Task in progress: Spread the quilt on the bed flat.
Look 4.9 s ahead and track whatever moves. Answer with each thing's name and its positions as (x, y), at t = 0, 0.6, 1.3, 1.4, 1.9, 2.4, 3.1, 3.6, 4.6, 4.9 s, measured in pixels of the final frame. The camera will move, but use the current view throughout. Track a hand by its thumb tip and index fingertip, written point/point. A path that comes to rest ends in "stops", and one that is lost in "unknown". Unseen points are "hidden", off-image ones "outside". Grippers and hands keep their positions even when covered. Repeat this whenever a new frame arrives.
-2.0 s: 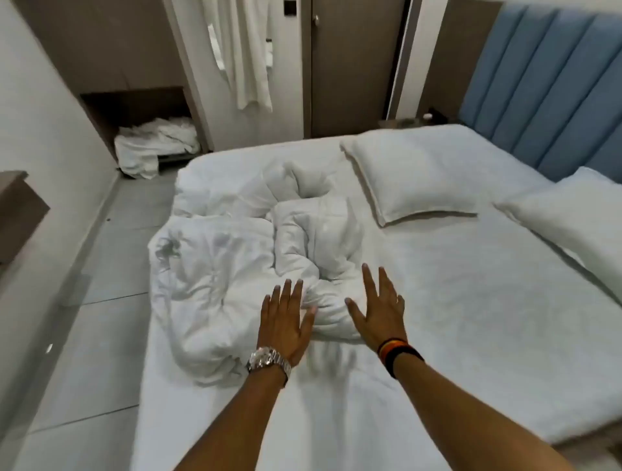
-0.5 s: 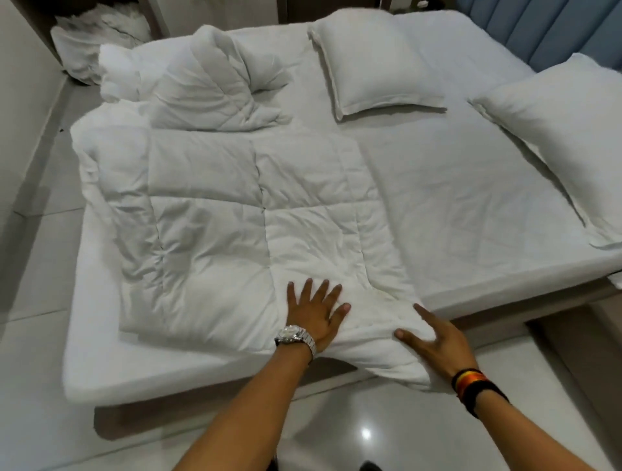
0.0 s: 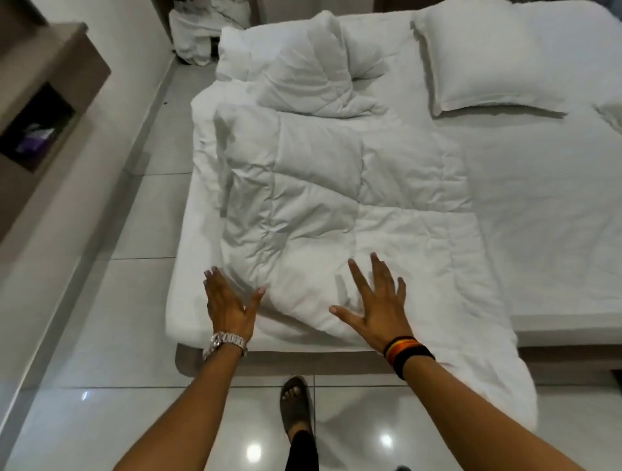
white quilt: (335, 194) (295, 179) (292, 242) (289, 236) (267, 195) (240, 196) (233, 157) (245, 114) (243, 60) (275, 83)
left hand: (264, 286)/(214, 271) (265, 241)/(234, 219) (208, 339)/(167, 335) (217, 313)/(178, 306) (229, 260)/(198, 245) (161, 209)/(142, 224) (174, 170)/(159, 177) (222, 83)/(199, 111) (229, 2)/(210, 15) (270, 36)/(262, 33)
right hand: (332, 306)/(353, 259) (295, 264)/(316, 232) (273, 355)/(296, 314) (276, 329)/(297, 294) (252, 273)/(274, 248) (215, 232)/(241, 207) (216, 188)/(242, 175) (222, 127)/(245, 116) (221, 32)/(247, 28) (251, 48)/(272, 48)

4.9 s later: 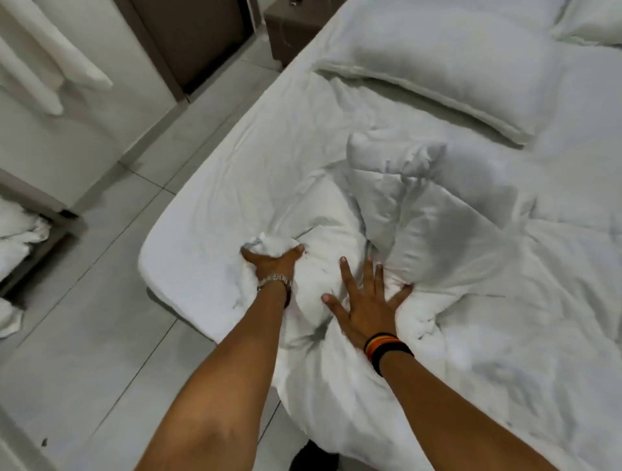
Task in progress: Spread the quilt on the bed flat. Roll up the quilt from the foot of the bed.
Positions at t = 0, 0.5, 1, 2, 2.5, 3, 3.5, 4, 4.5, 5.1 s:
white quilt: (452, 301) (367, 275) (310, 260) (269, 216) (277, 212) (273, 188) (268, 195) (264, 188) (250, 185) (270, 207)
left hand: (305, 245)/(252, 246) (177, 235)/(150, 246) (235, 170)/(214, 150) (174, 118)/(171, 95) (230, 123)/(252, 105) (215, 103)/(238, 79) (174, 173)/(206, 174) (168, 167)/(203, 172) (138, 162)/(172, 170) (230, 130)/(235, 136)
right hand: (327, 294)/(347, 259) (254, 259)/(282, 235) (232, 208)/(264, 192) (177, 159)/(211, 161) (210, 148)/(235, 158) (177, 131)/(199, 148) (132, 219)/(101, 278) (117, 175)/(119, 232) (89, 214)/(78, 249) (147, 231)/(135, 250)

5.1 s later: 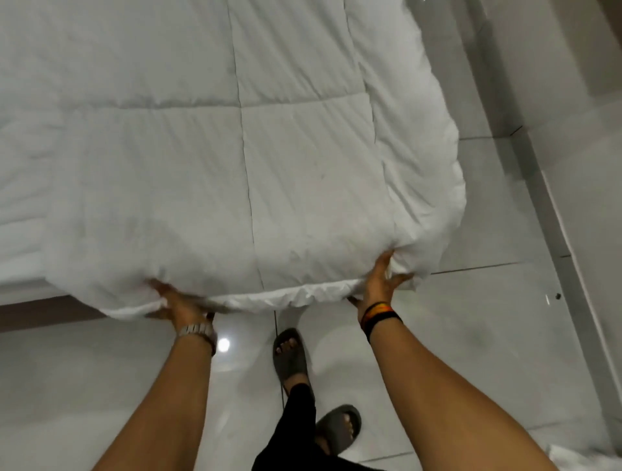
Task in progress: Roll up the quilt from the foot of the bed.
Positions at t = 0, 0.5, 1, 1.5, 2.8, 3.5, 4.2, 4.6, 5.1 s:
white quilt: (248, 136) (247, 160) (227, 144) outside outside (98, 143) outside outside (161, 27)
left hand: (147, 281)/(148, 314) (169, 267)/(178, 276) (94, 396)/(141, 380) outside (68, 94)/(12, 126) outside outside (51, 23)/(8, 101) (27, 140)/outside
right hand: (390, 245)/(413, 273) (379, 238)/(370, 243) (393, 320)/(432, 324) (406, 40)/(557, 46) (357, 72)/(413, 81) (331, 291)/(433, 292) (295, 5)/(371, 59) (289, 11)/(360, 62) (318, 112)/(401, 141)

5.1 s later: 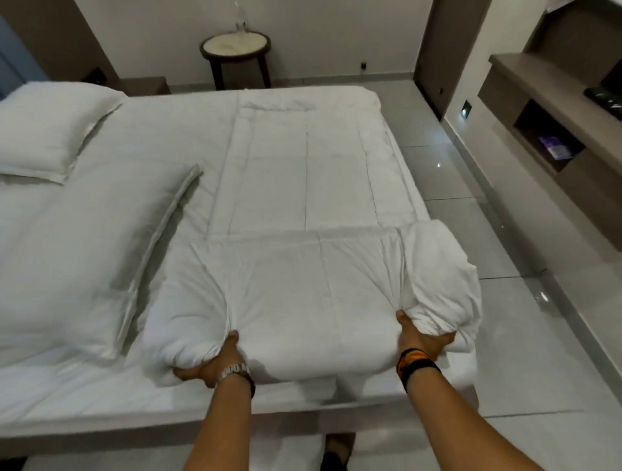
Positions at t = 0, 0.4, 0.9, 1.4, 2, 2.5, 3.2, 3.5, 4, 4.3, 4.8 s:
white quilt: (311, 267) (311, 341) (312, 221) (309, 220) (311, 296) (321, 261) (315, 218) (318, 202) (320, 199) (318, 204) (310, 218)
left hand: (237, 327)/(180, 364) (116, 435)/(146, 458) (235, 268)/(198, 273) (234, 250)/(213, 278) (214, 339)/(152, 378) (209, 229)/(158, 228) (266, 217)/(243, 211) (293, 198)/(275, 185) (307, 202)/(272, 214) (314, 204)/(271, 227) (314, 212)/(271, 229)
right hand: (395, 310)/(450, 325) (461, 376)/(488, 406) (389, 255)/(428, 273) (374, 227)/(414, 260) (408, 320)/(467, 344) (418, 229)/(461, 230) (369, 191)/(385, 177) (346, 195)/(356, 176) (332, 173)/(329, 159) (318, 168)/(311, 139) (313, 164)/(323, 156)

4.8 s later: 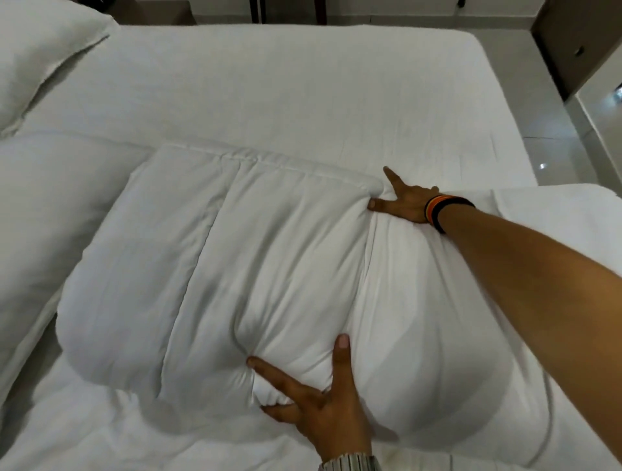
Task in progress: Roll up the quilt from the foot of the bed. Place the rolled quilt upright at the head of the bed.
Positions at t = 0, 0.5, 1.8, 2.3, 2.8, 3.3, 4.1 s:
white quilt: (340, 301) (346, 334) outside outside stops
white pillow: (49, 223) (49, 223) (49, 223) (49, 223) (49, 223) outside outside
left hand: (348, 338)/(245, 363) (275, 370)/(141, 354) outside outside outside outside outside
right hand: (366, 195)/(386, 167) (403, 178)/(392, 138) outside outside outside outside outside

